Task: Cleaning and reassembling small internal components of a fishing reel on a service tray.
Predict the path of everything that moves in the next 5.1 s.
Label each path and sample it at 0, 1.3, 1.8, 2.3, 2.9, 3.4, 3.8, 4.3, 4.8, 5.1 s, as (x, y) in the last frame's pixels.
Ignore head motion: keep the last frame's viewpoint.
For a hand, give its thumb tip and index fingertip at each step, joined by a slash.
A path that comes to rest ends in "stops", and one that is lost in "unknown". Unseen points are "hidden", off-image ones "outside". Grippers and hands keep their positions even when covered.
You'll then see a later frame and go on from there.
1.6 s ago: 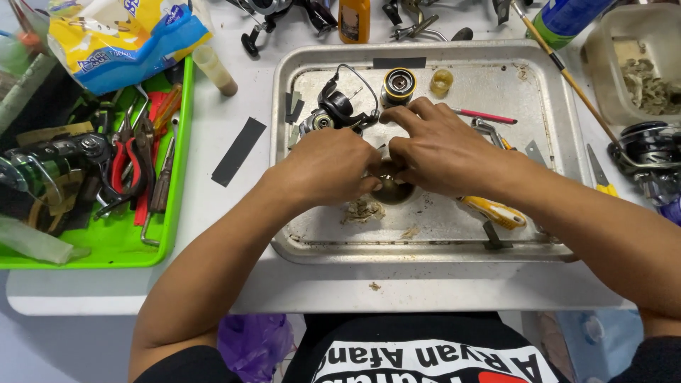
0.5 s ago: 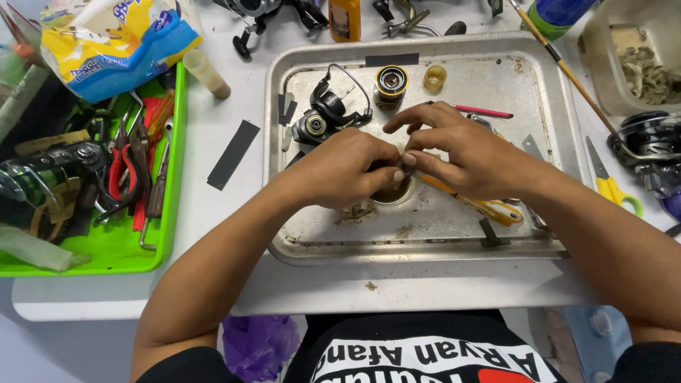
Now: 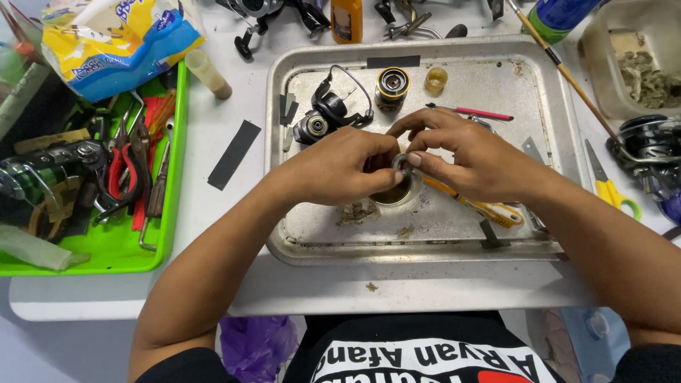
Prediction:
small metal washer: (401, 162) (405, 164) (411, 152) (406, 163) (410, 165) (420, 155) (428, 146) (437, 134) (432, 133) hidden
crumpled dirty tissue: (359, 212) (359, 212) (359, 212) (372, 191) (393, 160) (403, 163) (402, 161) (407, 139) (413, 147) (428, 164)
left hand: (399, 172)/(394, 178) (395, 164)/(392, 182) (384, 171)/(381, 177) (354, 218)/(339, 212) (379, 164)/(359, 178) (393, 174)/(384, 177) (420, 186)/(383, 182) (393, 127)/(388, 161) (382, 126)/(426, 125) (423, 156)/(414, 153)
right hand: (410, 157)/(412, 166) (419, 162)/(414, 168) (418, 150)/(419, 149) (412, 161)/(418, 157) (419, 166)/(414, 161) (425, 156)/(430, 155) (414, 165)/(417, 165) (448, 129)/(452, 132) (441, 132)/(450, 137) (428, 144)/(437, 149)

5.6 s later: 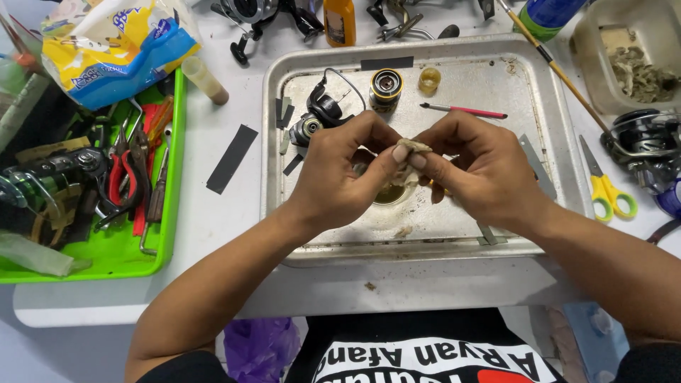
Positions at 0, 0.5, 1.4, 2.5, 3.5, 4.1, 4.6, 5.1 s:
crumpled dirty tissue: (412, 154) (409, 171) (416, 162) (408, 152) (410, 150) (415, 155) (413, 159) (416, 163)
left hand: (403, 150)/(395, 155) (406, 150)/(396, 156) (409, 150)/(412, 131) (401, 136)/(401, 134) (412, 148)/(419, 126) (407, 153)/(416, 142) (404, 155)/(397, 161) (414, 163)/(414, 152)
right hand: (413, 159)/(420, 157) (408, 168)/(414, 165) (429, 146)/(434, 142) (408, 159)/(413, 155) (422, 159)/(431, 140) (418, 168)/(431, 186) (433, 153)/(442, 144) (434, 142)/(438, 134)

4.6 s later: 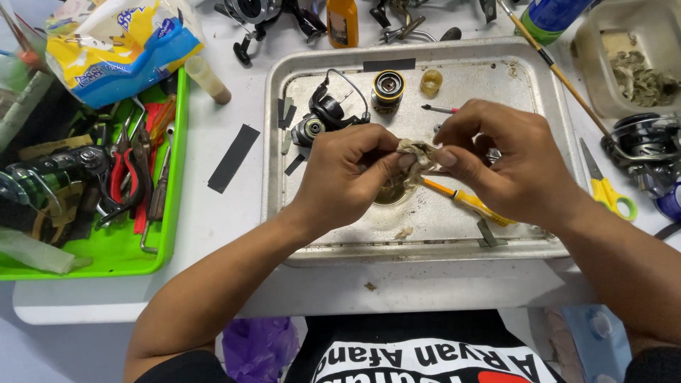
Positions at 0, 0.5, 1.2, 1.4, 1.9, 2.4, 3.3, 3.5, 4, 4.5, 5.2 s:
small metal washer: hidden hidden (459, 104) (458, 107) (464, 107) (462, 109) (409, 118) stops
crumpled dirty tissue: (416, 160) (420, 163) (326, 197) (320, 205) (322, 213) stops
small plastic cup of solvent: (389, 189) (389, 189) (389, 189) (389, 189) (389, 189) (389, 189) (389, 189) (389, 189) (380, 171) (359, 186) (367, 193)
left hand: (406, 156)/(399, 162) (417, 164)/(417, 153) (323, 181)/(317, 184) (329, 195)/(324, 168) (311, 151)/(287, 152) (263, 132)/(298, 130) (353, 173)/(352, 131) (391, 224)/(396, 130) (389, 211)/(401, 124) (362, 233)/(393, 142) (366, 240)/(404, 152)
right hand: (436, 154)/(445, 145) (437, 143)/(440, 135) (474, 94)/(477, 97) (472, 101)/(472, 103) (477, 101)/(477, 102) (473, 104)/(476, 103) (429, 102)/(429, 97) (437, 135)/(442, 127) (443, 151)/(444, 142) (449, 148)/(449, 141) (449, 149)/(449, 138)

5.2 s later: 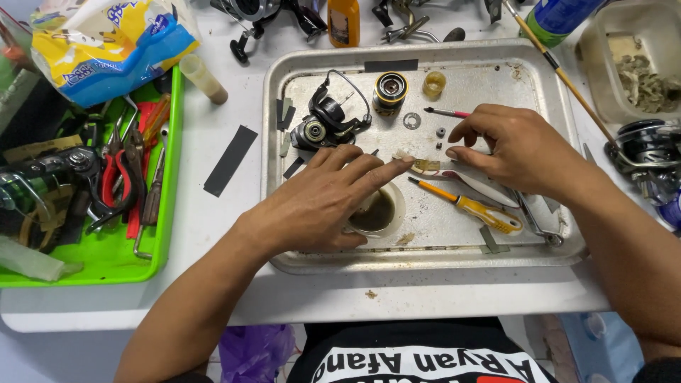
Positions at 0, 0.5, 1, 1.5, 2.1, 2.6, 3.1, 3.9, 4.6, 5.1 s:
crumpled dirty tissue: (322, 220) (322, 220) (322, 220) (322, 220) (322, 220) hidden hidden hidden (320, 215) (341, 241)
small plastic cup of solvent: (376, 210) (367, 207) (366, 210) (321, 178) (306, 178) (356, 221) (359, 217) (365, 214) (359, 177) (359, 177)
round black reel cap: (346, 138) (346, 138) (346, 138) hidden hidden hidden hidden (358, 130) (396, 164) (402, 182)
left hand: (367, 246)/(408, 158) (357, 237)/(399, 155) (357, 239)/(400, 155) (322, 213)/(338, 106) (310, 215)/(323, 101) (352, 251)/(387, 173) (353, 250)/(387, 171) (360, 245)/(389, 175) (317, 224)/(306, 200) (324, 239)/(330, 230)
right hand: (452, 153)/(452, 142) (468, 138)/(470, 127) (503, 108)/(506, 102) (504, 106)/(507, 103) (447, 135)/(442, 121) (380, 151)/(340, 138) (385, 138)/(348, 127) (370, 131)/(378, 123) (408, 171)/(409, 165) (411, 181)/(414, 175)

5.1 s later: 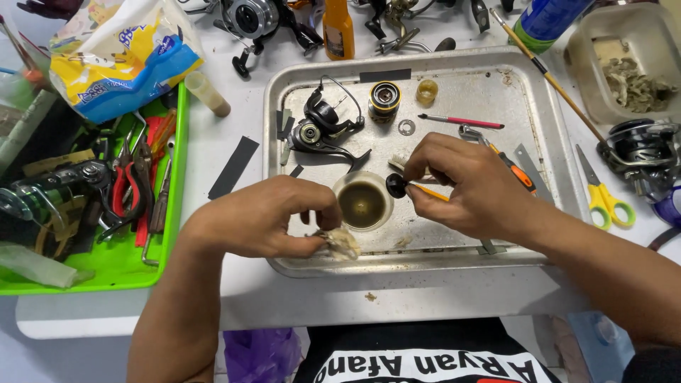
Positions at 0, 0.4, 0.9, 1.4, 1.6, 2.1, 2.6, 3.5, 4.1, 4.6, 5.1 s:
crumpled dirty tissue: (339, 244) (405, 222) (416, 243) (421, 229) (427, 221) (423, 201) (423, 204) (421, 197) (428, 193) (432, 205) (466, 220)
round black reel cap: (396, 185) (409, 192) (406, 218) (396, 214) (402, 210) (406, 203) (406, 207) (402, 198) (404, 203) (411, 210) (417, 221)
left hand: (324, 242)/(329, 234) (398, 229)/(393, 184) (412, 253)/(423, 205) (413, 247)/(411, 209) (411, 240)/(414, 200) (406, 217)/(418, 188) (407, 226)/(415, 190) (404, 212)/(412, 183) (402, 211)/(412, 184) (410, 233)/(407, 190) (414, 241)/(417, 212)
right hand: (407, 185)/(409, 179) (418, 201)/(428, 196) (421, 222)/(423, 214) (408, 248)/(417, 211) (422, 225)/(422, 205) (431, 202)/(429, 195) (429, 210)/(423, 204) (427, 207)/(421, 199) (426, 211)/(414, 217) (441, 211)/(430, 200) (443, 237)/(421, 228)

